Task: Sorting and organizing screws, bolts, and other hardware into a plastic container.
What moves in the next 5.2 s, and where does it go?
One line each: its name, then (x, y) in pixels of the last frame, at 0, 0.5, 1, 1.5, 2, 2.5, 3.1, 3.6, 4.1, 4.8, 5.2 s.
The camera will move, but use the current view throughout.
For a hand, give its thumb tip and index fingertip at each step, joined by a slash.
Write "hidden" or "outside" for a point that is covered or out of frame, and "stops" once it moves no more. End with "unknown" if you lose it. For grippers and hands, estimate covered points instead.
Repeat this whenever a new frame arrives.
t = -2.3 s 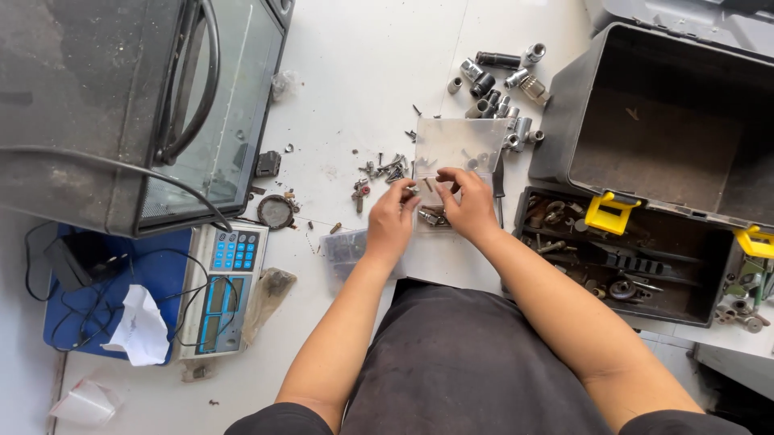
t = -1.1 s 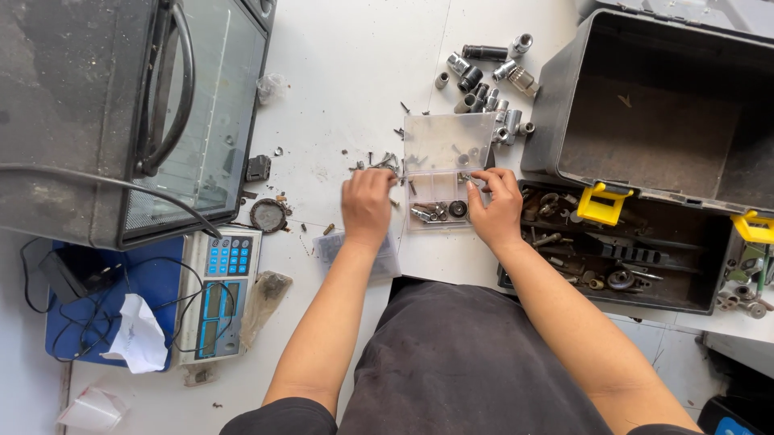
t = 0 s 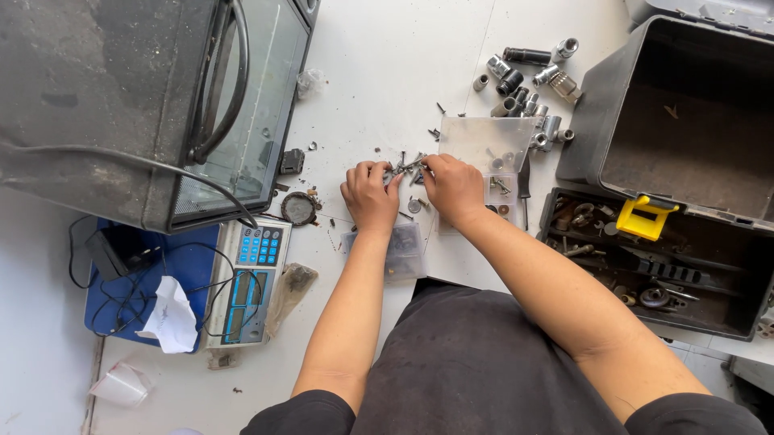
thick silver bolt: (412, 166) (458, 175) (503, 185) (500, 185) (497, 186) (497, 186) (497, 186) hidden hidden hidden hidden
left hand: (401, 178)/(387, 170) (422, 174)/(414, 175) (417, 198)/(409, 187) (384, 205)/(362, 187) (384, 204)/(367, 184) (448, 230)/(444, 212) (384, 192)/(378, 184) (398, 164)/(393, 157) (408, 157)/(401, 161) (461, 191)/(464, 196) (458, 208)/(449, 201)
right hand: (426, 172)/(426, 167) (445, 177)/(442, 162) (508, 194)/(510, 186) (474, 194)/(477, 186) (391, 200)/(385, 188) (507, 224)/(502, 212) (432, 192)/(427, 186) (424, 159)/(424, 159) (488, 185)/(485, 179) (481, 191)/(478, 179) (462, 215)/(463, 207)

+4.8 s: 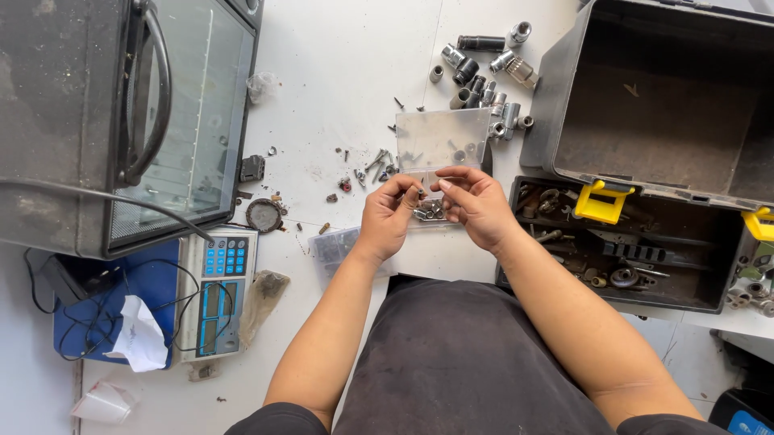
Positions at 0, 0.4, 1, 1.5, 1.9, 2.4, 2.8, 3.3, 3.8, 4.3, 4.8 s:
long silver screw: (373, 163) (373, 163) (373, 163) (377, 162) (396, 194) (422, 187) hidden hidden hidden hidden hidden
left hand: (418, 187)/(422, 191) (423, 203)/(414, 196) (372, 182)/(372, 180) (371, 165)/(368, 167) (392, 188)/(393, 190) (408, 192)/(402, 179) (393, 200)/(386, 187) (377, 193)/(369, 188) (382, 188)/(377, 191) (404, 203)/(399, 201) (375, 196)/(369, 188)
right hand: (441, 184)/(438, 172) (427, 208)/(428, 201) (419, 190)/(419, 182) (433, 194)/(431, 187) (428, 194)/(429, 184) (434, 191)/(431, 182) (424, 199)/(421, 194) (410, 177)/(408, 173) (431, 191)/(429, 181) (426, 190)/(425, 181) (418, 190)/(420, 183)

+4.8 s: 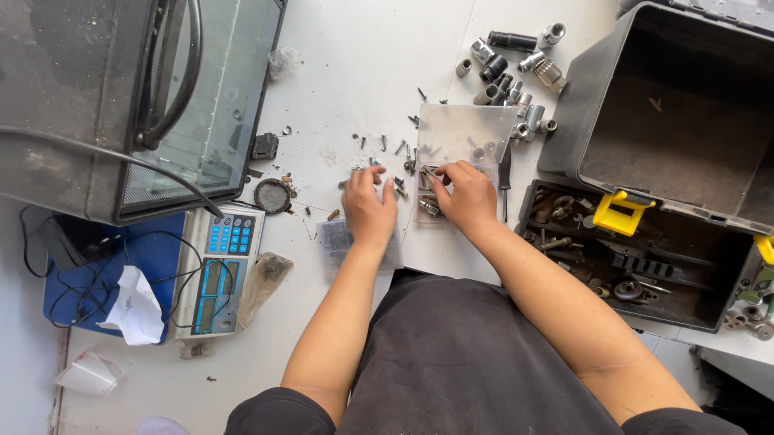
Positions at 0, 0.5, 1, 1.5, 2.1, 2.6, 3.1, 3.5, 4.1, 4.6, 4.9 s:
clear plastic organizer box with open lid: (462, 163) (462, 163) (462, 163) (462, 163) (474, 163) stops
round-headed screw: hidden hidden (442, 181) (457, 176) (463, 175) stops
left hand: (392, 184)/(386, 175) (405, 164)/(400, 165) (439, 174)/(445, 176) (400, 191)/(394, 187) (431, 178)/(428, 167) (421, 161)/(416, 152) (466, 183)/(464, 174) (410, 165)/(405, 158) (403, 155)/(405, 157) (403, 151)/(405, 149) (450, 182)/(445, 179)
right hand: (436, 182)/(438, 175) (443, 174)/(443, 169) (445, 194)/(448, 165) (462, 182)/(461, 173) (464, 191)/(467, 184) (472, 190)/(475, 184) (486, 183)/(486, 177) stops

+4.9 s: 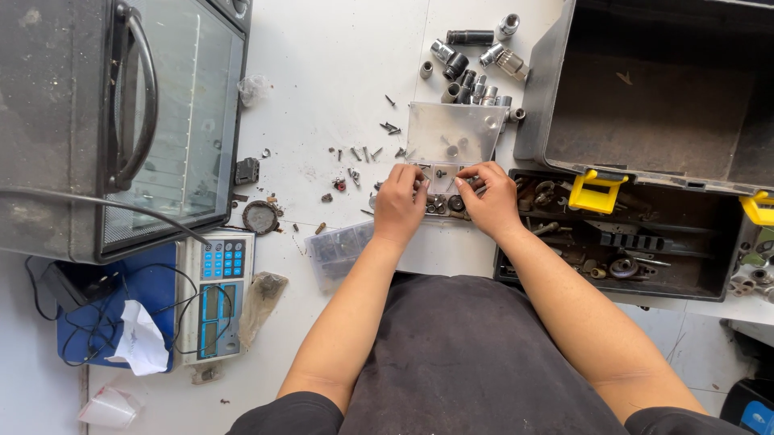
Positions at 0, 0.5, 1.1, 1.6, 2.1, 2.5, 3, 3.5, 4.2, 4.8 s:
left hand: (427, 183)/(421, 181) (398, 177)/(389, 176) (417, 172)/(411, 170) (427, 182)/(422, 170) (375, 157)/(360, 155) (362, 161)/(360, 166) (401, 175)/(402, 179) (367, 166)/(353, 153) (370, 169)/(364, 164) (403, 172)/(400, 167)
right hand: (460, 181)/(460, 177) (428, 191)/(425, 186) (425, 174)/(424, 170) (426, 185)/(424, 177) (433, 181)/(431, 178) (438, 182)/(434, 174) (424, 186)/(423, 171) (456, 177)/(454, 170) (458, 183)/(457, 169) (466, 182)/(465, 171)

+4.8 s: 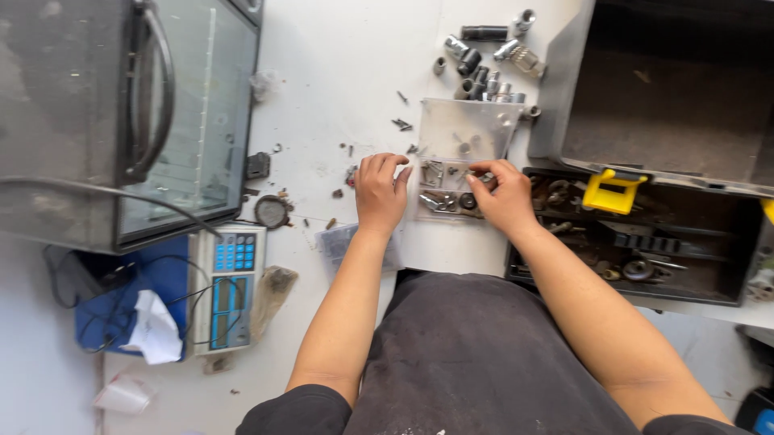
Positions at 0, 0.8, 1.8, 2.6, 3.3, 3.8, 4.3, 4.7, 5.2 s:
small dark screw: hidden hidden hidden hidden hidden (445, 207) (440, 204) (447, 184) hidden
left hand: (409, 169)/(406, 164) (363, 199)/(358, 191) (409, 182)/(405, 181) (378, 200)/(369, 187) (381, 190)/(376, 191) (445, 210)/(437, 200) (443, 210)/(423, 194) (429, 221)/(426, 209) (409, 206)/(405, 204)
right hand: (472, 180)/(471, 168) (387, 180)/(387, 184) (423, 189)/(420, 170) (443, 183)/(440, 175) (414, 191)/(412, 185) (449, 218)/(450, 203) (441, 210)/(443, 201) (448, 186)/(449, 180) (422, 185)/(421, 177)

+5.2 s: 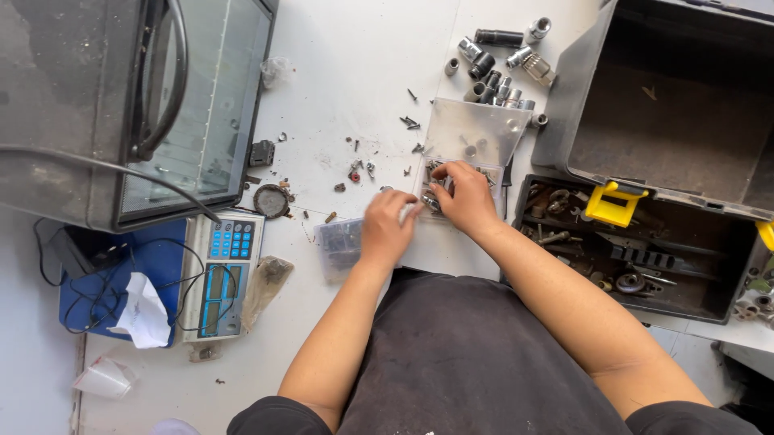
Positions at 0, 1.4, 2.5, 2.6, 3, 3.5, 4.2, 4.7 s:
left hand: (420, 206)/(417, 203) (360, 161)/(364, 165) (359, 152)/(356, 147) (359, 153)/(358, 149) (372, 160)/(368, 153) (415, 185)/(406, 177) (408, 164)/(412, 151) (417, 158)/(418, 158)
right hand: (435, 186)/(435, 177) (472, 180)/(476, 166) (421, 159)/(417, 162) (411, 153)/(408, 159) (411, 151)/(410, 154) (436, 172)/(437, 165) (448, 205)/(445, 189) (458, 210)/(456, 197)

